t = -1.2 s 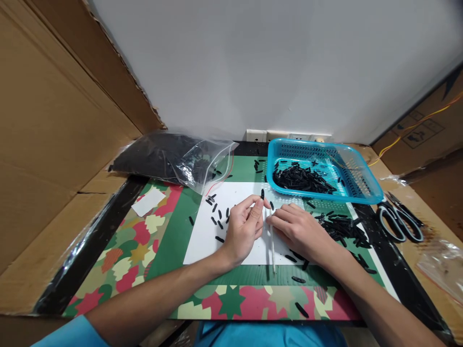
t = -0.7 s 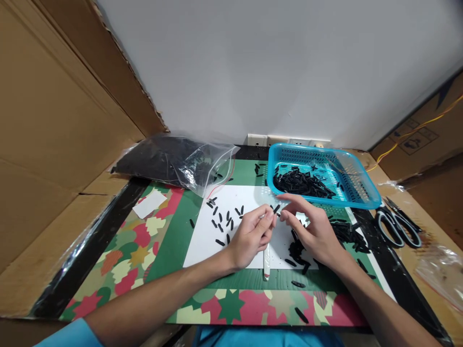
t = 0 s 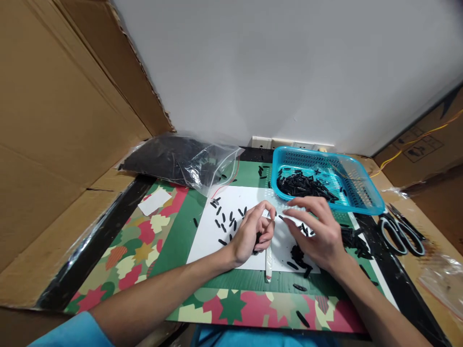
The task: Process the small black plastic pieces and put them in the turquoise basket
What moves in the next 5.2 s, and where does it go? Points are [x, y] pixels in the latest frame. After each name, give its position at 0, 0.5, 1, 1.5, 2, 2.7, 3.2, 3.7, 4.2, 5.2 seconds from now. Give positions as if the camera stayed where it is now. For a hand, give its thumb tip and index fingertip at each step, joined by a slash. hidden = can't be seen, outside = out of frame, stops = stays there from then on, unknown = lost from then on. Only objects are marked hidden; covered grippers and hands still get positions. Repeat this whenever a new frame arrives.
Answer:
small black plastic piece: hidden hidden hidden [283, 216] [281, 212] [279, 213] [279, 214] [300, 204] [280, 214] [279, 215]
left hand: [266, 201]/[272, 218] [269, 207]/[275, 221] [270, 206]/[278, 223] [283, 217]/[277, 225] [279, 213]/[274, 225] [277, 211]/[274, 221] [278, 212]/[273, 221] [263, 202]/[268, 209] [276, 214]/[276, 231] [279, 217]/[272, 235]
right hand: [289, 217]/[284, 216] [262, 243]/[261, 247] [271, 235]/[269, 239] [284, 210]/[285, 216] [283, 212]/[282, 216] [283, 214]/[283, 214] [282, 219]/[283, 211] [305, 208]/[303, 208] [287, 217]/[285, 219] [280, 216]/[281, 218]

